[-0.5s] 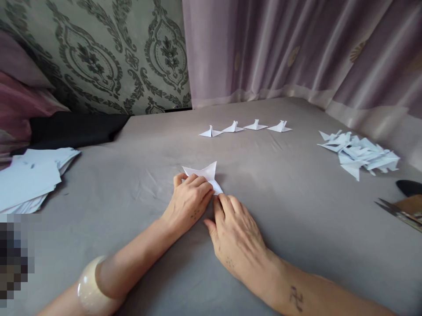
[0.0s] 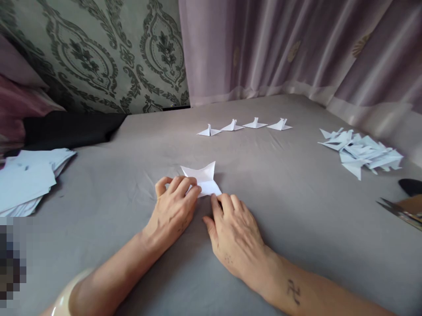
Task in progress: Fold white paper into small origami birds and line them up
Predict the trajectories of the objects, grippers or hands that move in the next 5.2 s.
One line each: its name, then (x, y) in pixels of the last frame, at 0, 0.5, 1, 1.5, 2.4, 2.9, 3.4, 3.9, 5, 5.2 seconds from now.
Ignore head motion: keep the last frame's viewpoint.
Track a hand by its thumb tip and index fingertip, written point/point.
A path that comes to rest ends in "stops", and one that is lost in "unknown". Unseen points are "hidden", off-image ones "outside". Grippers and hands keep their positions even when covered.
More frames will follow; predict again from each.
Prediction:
white origami paper: (202, 180) (203, 178) (205, 178) (205, 177) (206, 176) (202, 181) (202, 183) (202, 182) (195, 186) (195, 186)
left hand: (192, 195)/(200, 194) (201, 190)/(199, 192) (202, 186)/(199, 188) (203, 190)/(200, 191) (201, 186)/(202, 187) (196, 193)/(195, 196) (182, 200)/(184, 202) (188, 202)/(188, 205) (183, 197)/(185, 203) (184, 197)/(183, 203)
right hand: (209, 216)/(211, 206) (208, 217)/(211, 204) (207, 217)/(211, 201) (206, 217)/(210, 202) (200, 213)/(209, 201) (213, 204)/(213, 203) (208, 201)/(205, 205) (203, 197)/(207, 205) (203, 189)/(204, 192) (205, 189)/(204, 191)

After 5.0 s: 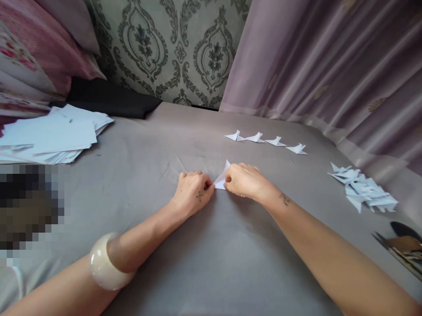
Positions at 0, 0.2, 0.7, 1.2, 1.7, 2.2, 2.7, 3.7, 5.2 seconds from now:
white origami paper: (224, 179) (223, 179) (220, 182) (226, 185) (233, 177) (230, 177) (229, 178) (226, 178) (226, 177)
left hand: (212, 185)/(210, 192) (212, 185)/(209, 191) (206, 182)/(210, 181) (224, 196)/(226, 195) (225, 198)/(226, 195) (225, 200)/(226, 195) (223, 202)/(223, 195) (214, 198)/(210, 199) (211, 185)/(212, 188)
right hand: (231, 184)/(229, 187) (234, 184)/(229, 185) (232, 184)/(226, 181) (229, 183)/(227, 184) (240, 194)/(232, 188) (238, 198)/(229, 188) (237, 201)/(228, 191) (227, 207)/(220, 194) (225, 206)/(218, 189)

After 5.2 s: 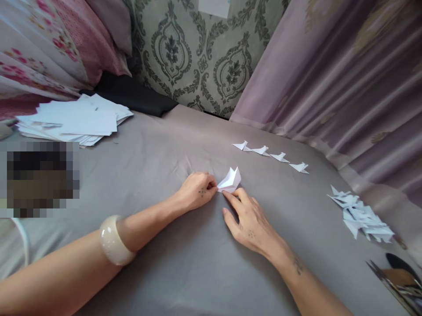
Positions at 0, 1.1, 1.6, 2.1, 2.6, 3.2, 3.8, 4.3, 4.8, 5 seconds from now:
white origami paper: (230, 182) (237, 183) (246, 190) (250, 193) (237, 187) (265, 184) (265, 191) (258, 190) (256, 191) (255, 193)
left hand: (215, 188)/(215, 191) (235, 186)/(229, 185) (240, 180)/(231, 185) (254, 192)/(251, 189) (235, 190)/(231, 192) (258, 185)/(250, 182) (257, 193)/(251, 179) (250, 192)/(253, 187) (248, 193)/(254, 189) (248, 194)/(253, 193)
right hand: (226, 209)/(221, 192) (231, 219)/(228, 206) (257, 214)/(246, 211) (257, 203)/(254, 188) (259, 207)/(253, 193) (294, 199)/(289, 197) (278, 199)/(280, 198) (269, 198)/(268, 190) (266, 200)/(262, 192) (266, 200)/(260, 197)

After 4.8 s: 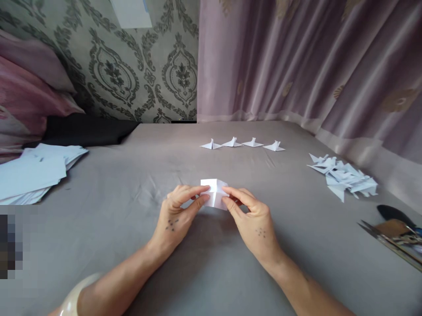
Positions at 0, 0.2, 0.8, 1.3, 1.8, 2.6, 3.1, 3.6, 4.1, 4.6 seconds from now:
white origami paper: (214, 193) (215, 195) (215, 197) (216, 200) (217, 201) (215, 210) (218, 211) (216, 206) (215, 205) (212, 202)
left hand: (206, 198)/(211, 191) (206, 198)/(212, 195) (210, 201)/(215, 199) (210, 201)/(214, 199) (210, 203)/(212, 203) (211, 208)/(213, 210) (213, 213)/(215, 215) (213, 211)/(213, 213) (211, 210)/(219, 209) (212, 202)/(210, 199)
right hand: (227, 198)/(222, 191) (227, 199)/(221, 197) (223, 202)/(218, 199) (222, 202)/(216, 201) (221, 205)/(215, 204) (221, 209)/(217, 211) (225, 211)/(222, 214) (221, 214)/(218, 212) (223, 212)/(217, 216) (223, 209)/(224, 207)

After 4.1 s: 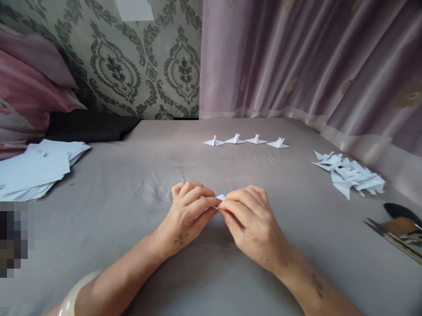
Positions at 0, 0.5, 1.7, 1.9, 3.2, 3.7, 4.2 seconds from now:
white origami paper: (220, 200) (216, 198) (210, 184) (213, 185) (216, 194) stops
left hand: (214, 205)/(223, 205) (216, 197)/(214, 194) (212, 191)/(212, 185) (214, 193)/(214, 188) (220, 201)/(220, 198) (221, 200)/(221, 200) (221, 201)/(222, 201)
right hand: (228, 207)/(221, 211) (227, 204)/(228, 202) (229, 207)/(235, 195) (224, 209)/(227, 199) (227, 207)/(227, 209) (225, 203)/(229, 212) (219, 206)/(222, 206)

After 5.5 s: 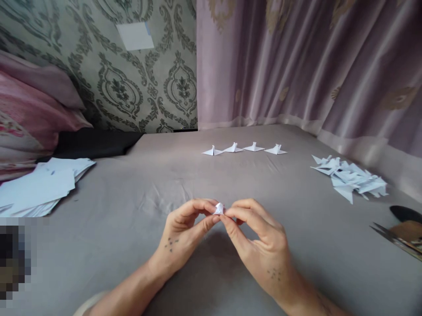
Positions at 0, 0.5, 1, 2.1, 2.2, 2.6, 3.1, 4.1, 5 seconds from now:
white origami paper: (219, 209) (220, 209) (222, 214) (223, 217) (222, 216) (222, 224) (210, 206) (216, 213) (222, 223)
left hand: (219, 218)/(218, 214) (218, 216)/(219, 214) (219, 223)/(221, 220) (218, 228)/(222, 225) (217, 227)/(221, 224) (227, 218)/(221, 213) (215, 207)/(215, 212) (223, 228)/(217, 233) (220, 214)/(215, 230)
right hand: (228, 219)/(224, 220) (229, 220)/(224, 219) (231, 225)/(225, 223) (227, 225)/(221, 216) (225, 222)/(219, 217) (225, 209)/(224, 215) (222, 200)/(216, 208) (217, 216)/(218, 214) (226, 201)/(226, 210)

